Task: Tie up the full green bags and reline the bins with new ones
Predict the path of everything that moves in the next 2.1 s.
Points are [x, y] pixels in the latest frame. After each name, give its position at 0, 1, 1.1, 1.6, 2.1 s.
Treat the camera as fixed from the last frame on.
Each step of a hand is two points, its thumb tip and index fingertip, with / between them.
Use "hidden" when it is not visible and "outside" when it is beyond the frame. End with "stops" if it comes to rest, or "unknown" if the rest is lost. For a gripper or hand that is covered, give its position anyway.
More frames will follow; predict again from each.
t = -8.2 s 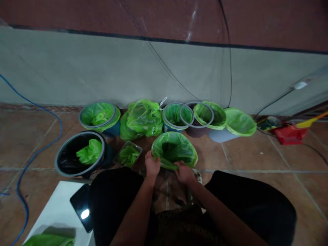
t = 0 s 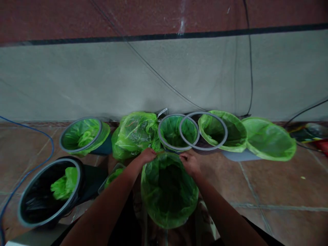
left hand: [154, 157]/[155, 159] [150, 148]/[152, 150] [152, 147]/[153, 148] [161, 157]/[164, 158] [155, 167]/[157, 166]

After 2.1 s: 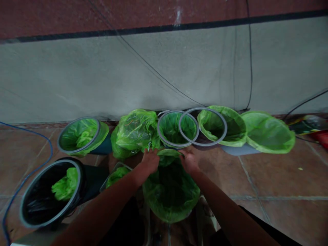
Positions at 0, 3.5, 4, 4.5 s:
green plastic bin liner: [171, 185] [165, 173] [164, 177] [163, 176]
dark teal waste bin: [171, 187] [166, 179] stops
left hand: [156, 165]/[157, 164] [153, 156]/[152, 162] [152, 156]/[152, 163] [154, 158]/[155, 150]

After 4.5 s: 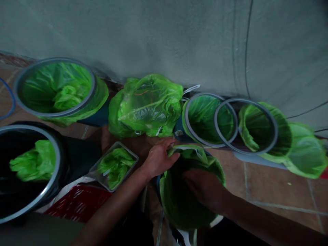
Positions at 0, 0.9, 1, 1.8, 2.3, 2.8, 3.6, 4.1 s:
left hand: [178, 154]/[178, 142] [177, 142]/[182, 145] [177, 142]/[182, 145] [174, 165]/[167, 151] [165, 168]/[161, 162] [169, 142]/[172, 149] [165, 164]/[164, 161] [162, 197]/[159, 184]

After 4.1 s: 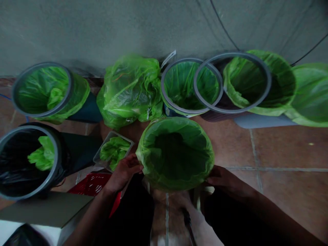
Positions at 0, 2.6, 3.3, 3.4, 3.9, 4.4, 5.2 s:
green plastic bin liner: [175, 154] [158, 151] [163, 152] [164, 152] [168, 153] [174, 150] [166, 149]
dark teal waste bin: [175, 157] [159, 153] [164, 153] [165, 154] [168, 155] [174, 151] [166, 151]
grey plastic bin rim ring: [232, 83] [232, 83] [232, 83] [232, 83] [232, 83] [228, 83] [172, 159]
left hand: [146, 166]/[145, 158] [145, 116]/[145, 110] [149, 123]/[153, 117] [147, 125]/[152, 113] [140, 112]/[139, 104] [157, 120]/[159, 118] [112, 122]/[132, 121]

